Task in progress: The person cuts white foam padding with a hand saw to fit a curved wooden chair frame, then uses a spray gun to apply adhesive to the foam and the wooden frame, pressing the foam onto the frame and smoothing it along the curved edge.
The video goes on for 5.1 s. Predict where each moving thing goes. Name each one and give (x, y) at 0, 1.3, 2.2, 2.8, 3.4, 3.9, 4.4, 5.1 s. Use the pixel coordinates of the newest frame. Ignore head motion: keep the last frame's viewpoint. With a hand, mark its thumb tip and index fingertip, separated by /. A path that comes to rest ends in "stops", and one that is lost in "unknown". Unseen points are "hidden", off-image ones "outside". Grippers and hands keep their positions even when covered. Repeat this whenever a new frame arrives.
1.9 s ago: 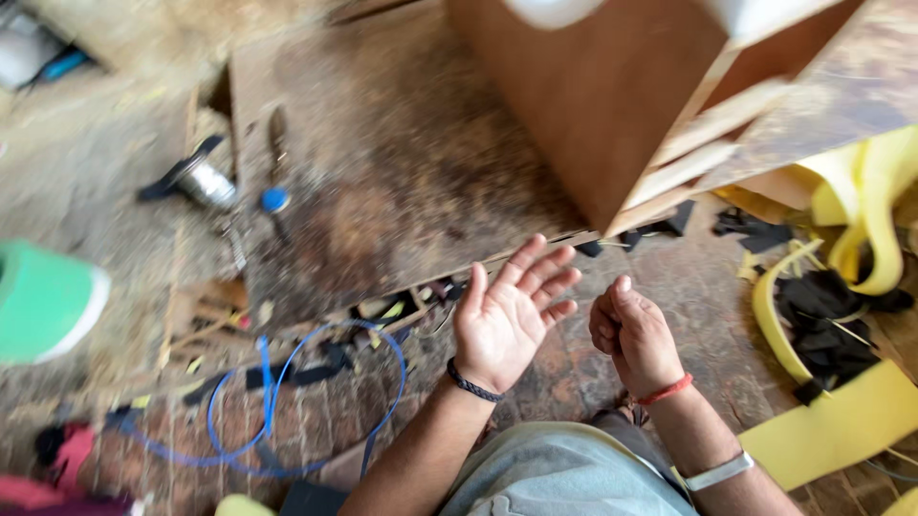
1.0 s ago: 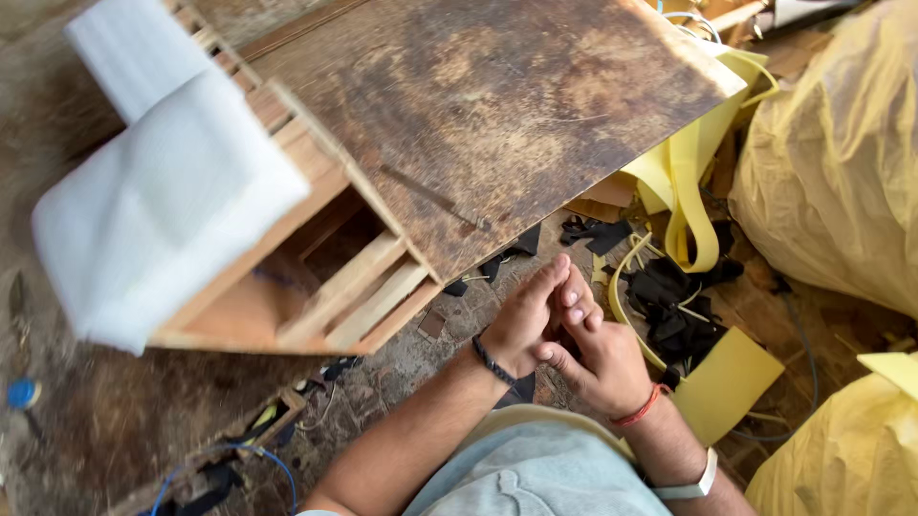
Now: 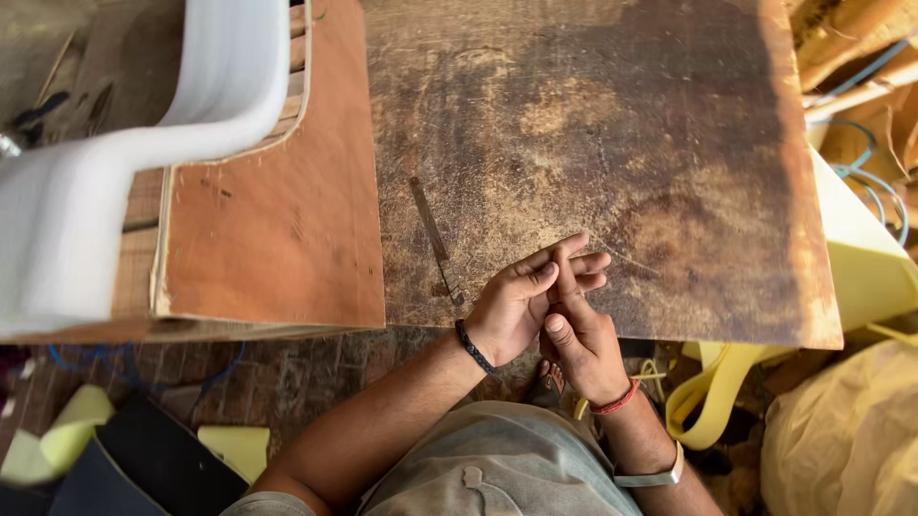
left hand: (552, 257)/(585, 235) (476, 343)/(483, 274) (449, 349)/(453, 287) (441, 354)/(447, 296) (422, 360)/(406, 304) (267, 236)/(173, 159) (266, 220)/(196, 175) (217, 222)/(132, 179)
right hand: (551, 317)/(564, 255) (473, 228)/(477, 293) (472, 238)/(461, 280) (436, 240)/(433, 288) (402, 245)/(408, 307) (285, 268)/(178, 166) (294, 226)/(216, 176) (283, 232)/(214, 171)

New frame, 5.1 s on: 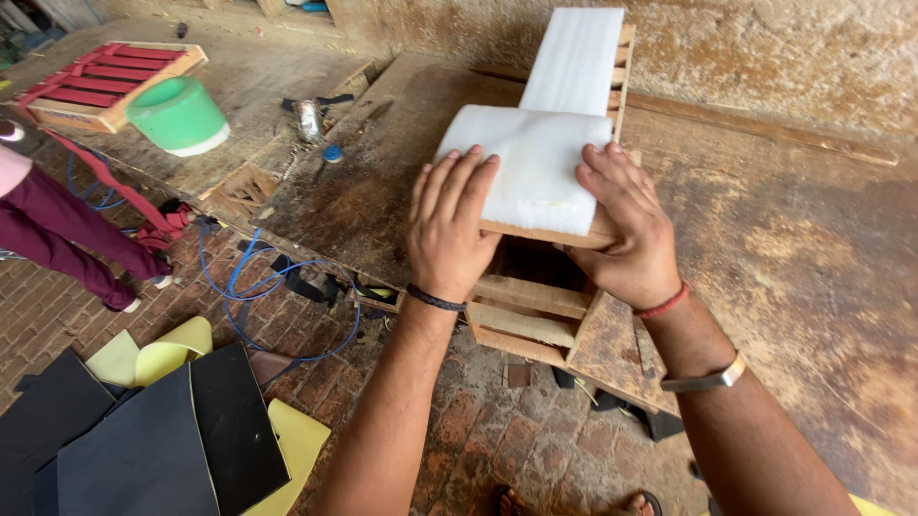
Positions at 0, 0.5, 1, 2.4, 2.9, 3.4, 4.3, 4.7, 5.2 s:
wooden chair frame with white foam padding: (545, 186) (521, 208) stops
flat metal saw blade: (635, 341) (635, 341) (635, 341) (489, 411) (397, 394) (332, 335) (354, 170) stops
left hand: (493, 214)/(486, 155) (528, 275)/(467, 246) (614, 374)/(588, 335) (510, 446)/(480, 425) (425, 464)/(433, 448) (340, 427)/(329, 416) (278, 257)/(315, 232) (289, 305)/(339, 272) (330, 366)/(387, 329)
right hand: (563, 240)/(572, 169) (638, 342)/(654, 328) (618, 392)/(631, 378) outside (446, 513)/outside (353, 384)/(351, 390) (317, 213)/(284, 220) (360, 256)/(325, 276) (395, 302)/(355, 324)

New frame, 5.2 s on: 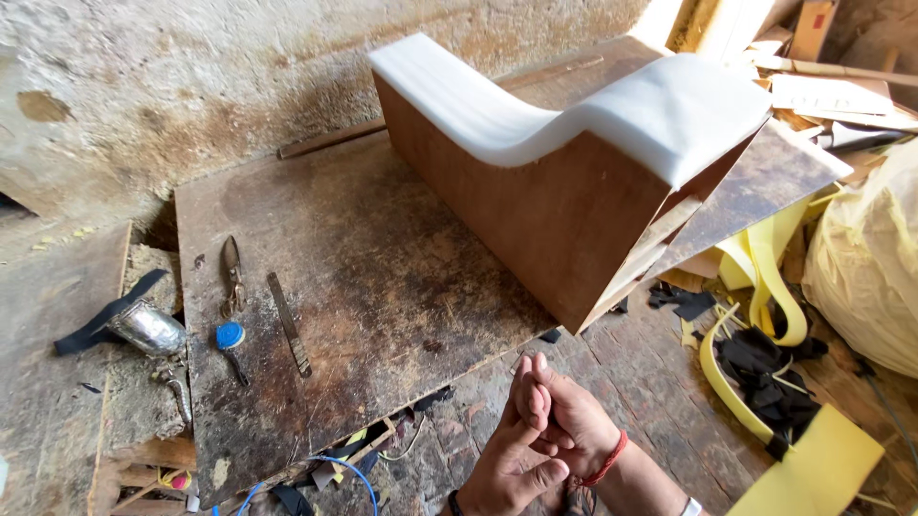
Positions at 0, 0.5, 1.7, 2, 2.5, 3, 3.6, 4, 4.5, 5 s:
wooden chair frame with white foam padding: (552, 186) (552, 186) (552, 178) (549, 183) (544, 184) (557, 177) (561, 176) (559, 170) (573, 157) (573, 176)
left hand: (558, 467)/(547, 386) (637, 420)/(592, 341) (585, 216)/(554, 130) (594, 212)/(564, 148) (574, 204)/(550, 139) (636, 148)/(629, 127) (641, 169)/(609, 140) (655, 174)/(630, 153) (752, 114)/(713, 101) (834, 125)/(797, 119)
right hand: (543, 353)/(538, 407) (606, 326)/(581, 336) (566, 132)/(564, 98) (570, 142)/(568, 111) (663, 23)/(603, 68) (628, 92)/(610, 69) (612, 108)/(591, 84) (580, 131)/(570, 93) (667, 52)/(639, 64) (742, 101)/(713, 103)

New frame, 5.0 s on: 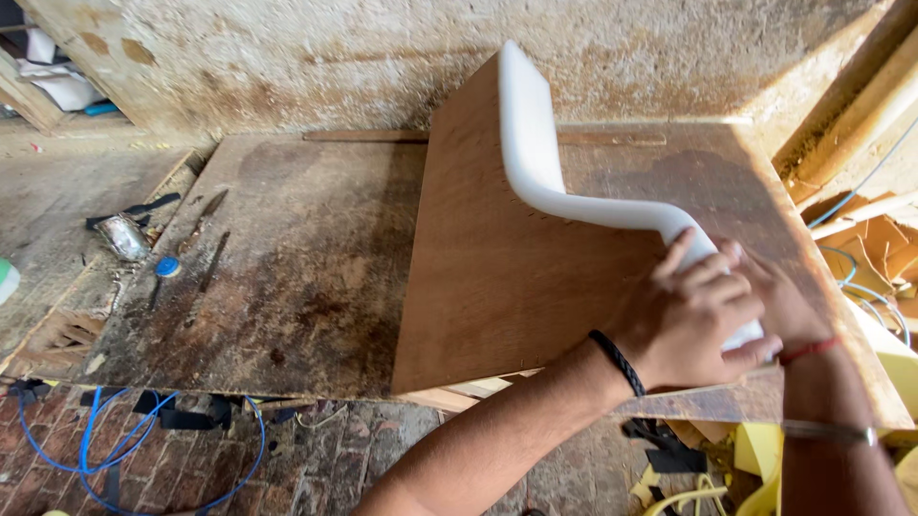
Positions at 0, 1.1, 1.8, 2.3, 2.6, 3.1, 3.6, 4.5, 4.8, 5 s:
wooden chair frame with white foam padding: (524, 258) (386, 274) (387, 288) (367, 291) (364, 286) (313, 330) (313, 345) (342, 318) stops
left hand: (764, 349)/(736, 317) (401, 441)/(401, 429) (391, 474)/(374, 474) (315, 464)/(312, 454) (380, 506)/(374, 484) (502, 498)/(492, 477) (543, 468)/(521, 464) (392, 459)/(417, 462) (357, 478)/(385, 479) (336, 492)/(375, 495)
right hand: (739, 260)/(719, 245) (393, 498)/(389, 493) (493, 425)/(490, 424) (598, 307)/(616, 302) (569, 278)/(579, 273) (569, 369)/(572, 344) (476, 358)/(470, 337) (487, 305)/(454, 292) (345, 479)/(330, 401) (359, 479)/(350, 411)

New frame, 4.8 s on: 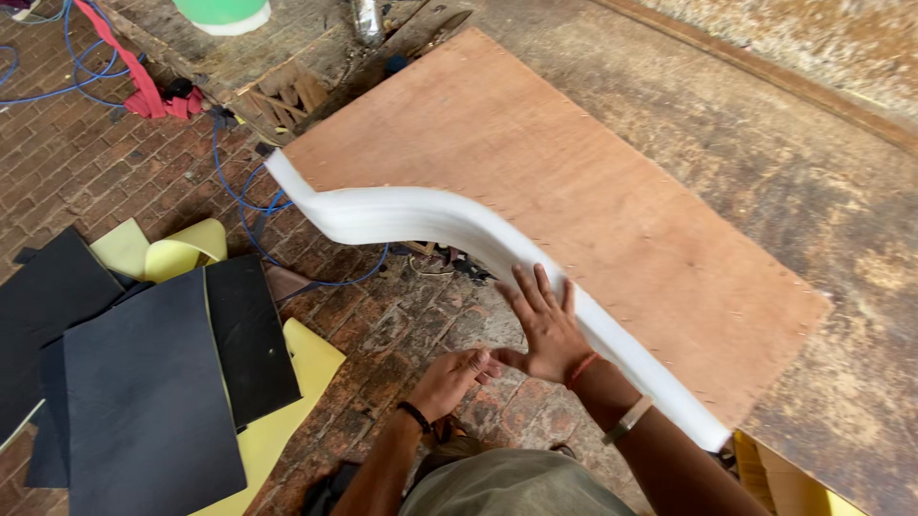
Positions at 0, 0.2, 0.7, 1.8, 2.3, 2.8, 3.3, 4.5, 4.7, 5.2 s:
wooden chair frame with white foam padding: (524, 215) (524, 215) (524, 215) (524, 215) (506, 170) (485, 165) (510, 186) (655, 265) stops
left hand: (484, 351)/(494, 363) (460, 350)/(479, 369) (446, 334)/(451, 344) (347, 234)/(355, 249) (368, 252)/(370, 258) (332, 231)/(336, 237) (331, 193)/(336, 197) (408, 236)/(416, 229) (465, 249)/(485, 253) (504, 269)/(502, 312)
right hand: (482, 348)/(494, 275) (491, 354)/(502, 293) (523, 301)/(547, 285) (376, 162)/(395, 185) (380, 203)/(404, 211) (397, 169)/(403, 178) (392, 266)/(410, 202) (534, 275)/(517, 273) (639, 325)/(616, 269) (585, 331)/(569, 264)

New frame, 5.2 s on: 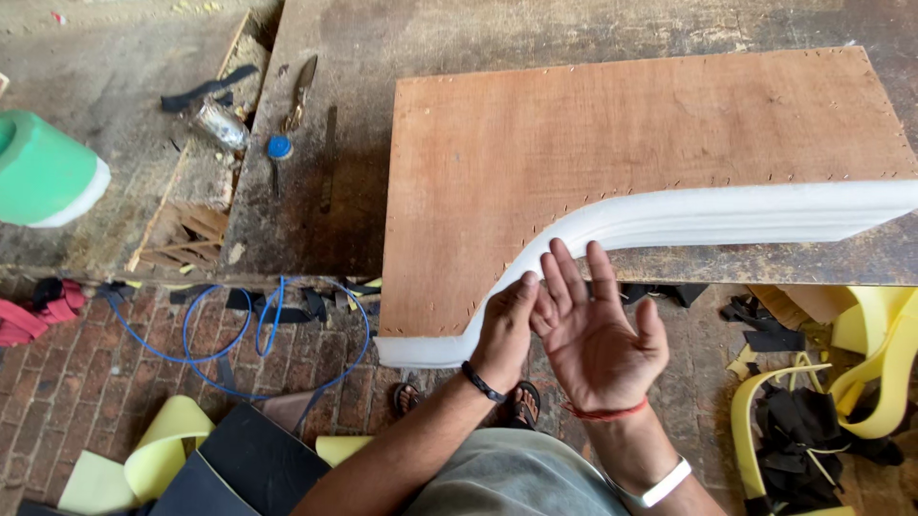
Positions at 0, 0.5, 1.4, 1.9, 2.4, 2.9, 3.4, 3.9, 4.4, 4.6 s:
metal spray gun with cup: (219, 126) (219, 126) (219, 126) (219, 126) (219, 126) (261, 132) (284, 132) (199, 61) (243, 154) (276, 142)
thin blue air hose: (258, 327) (258, 327) (258, 327) (258, 327) (258, 327) (258, 327) (258, 327) (258, 327) (224, 329) (220, 310)
left hand: (526, 279)/(546, 317) (430, 285)/(455, 284) (218, 323)/(252, 330) (221, 313)/(253, 313) (247, 264)/(254, 247) (226, 280)/(235, 271) (247, 285)/(260, 278) (244, 288)/(251, 279) (276, 277)/(284, 287) (311, 276)/(314, 280)
right hand: (656, 297)/(591, 242) (521, 272)/(465, 231) (227, 309)/(192, 305) (243, 276)/(202, 278) (267, 185)/(259, 186) (261, 162)/(281, 103) (279, 141)/(311, 112) (217, 106)/(228, 23) (199, 216)/(268, 151) (255, 287)/(307, 224)

